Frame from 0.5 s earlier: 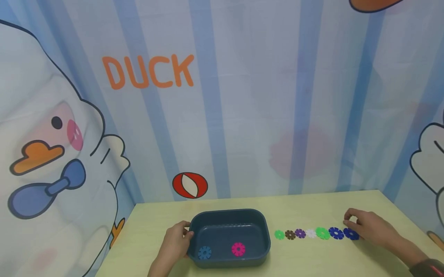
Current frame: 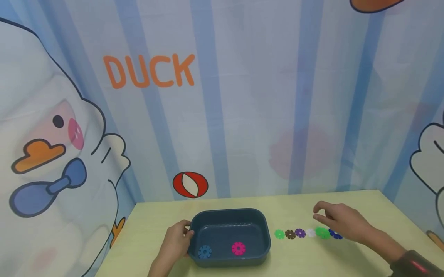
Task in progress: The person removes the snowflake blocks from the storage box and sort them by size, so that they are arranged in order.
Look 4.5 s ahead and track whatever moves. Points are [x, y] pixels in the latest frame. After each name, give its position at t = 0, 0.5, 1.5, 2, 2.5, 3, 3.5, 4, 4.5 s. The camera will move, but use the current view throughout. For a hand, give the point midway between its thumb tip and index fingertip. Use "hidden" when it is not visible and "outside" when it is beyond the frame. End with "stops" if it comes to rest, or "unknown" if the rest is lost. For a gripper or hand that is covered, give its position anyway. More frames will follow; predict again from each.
right hand: [305, 210] [282, 210] [250, 221] [241, 224] [232, 225] [226, 228] [222, 231] [216, 235] [210, 238]

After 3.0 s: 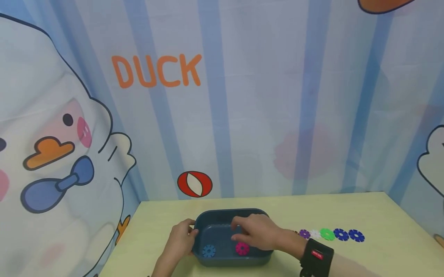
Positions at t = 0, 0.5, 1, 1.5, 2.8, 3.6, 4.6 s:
light blue snowflake block: [209, 251] [209, 251] [209, 251] [209, 251] [209, 251] [207, 250] [215, 237]
right hand: [230, 228] [226, 231] [220, 235] [214, 237] [206, 241] [207, 243] [212, 231]

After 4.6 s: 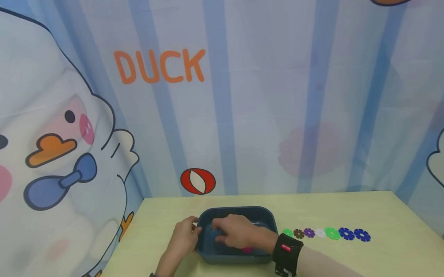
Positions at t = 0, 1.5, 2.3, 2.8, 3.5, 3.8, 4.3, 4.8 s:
light blue snowflake block: [218, 235] [257, 221] [278, 219] [298, 219] [312, 218] [321, 218] [346, 217] [364, 223]
right hand: [215, 229] [250, 216] [269, 213] [286, 213] [299, 212] [306, 212] [329, 211] [346, 214]

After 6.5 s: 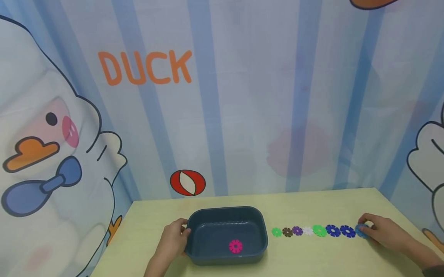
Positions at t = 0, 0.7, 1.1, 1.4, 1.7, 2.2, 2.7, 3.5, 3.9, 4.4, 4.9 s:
right hand: [346, 220] [324, 210] [306, 208] [296, 210] [287, 211] [269, 216] [254, 220] [240, 228] [235, 230] [230, 234] [233, 239]

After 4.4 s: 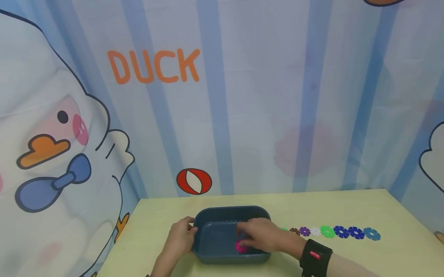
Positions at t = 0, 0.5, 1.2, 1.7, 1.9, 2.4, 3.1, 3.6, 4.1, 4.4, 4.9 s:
pink snowflake block: [241, 246] [242, 246] [242, 239] [244, 230] [248, 228] [263, 225] [286, 227] [306, 227] [327, 227] [335, 228] [353, 227]
right hand: [237, 234] [240, 238] [238, 233] [240, 224] [243, 222] [256, 220] [277, 219] [296, 220] [314, 220] [321, 221] [338, 219]

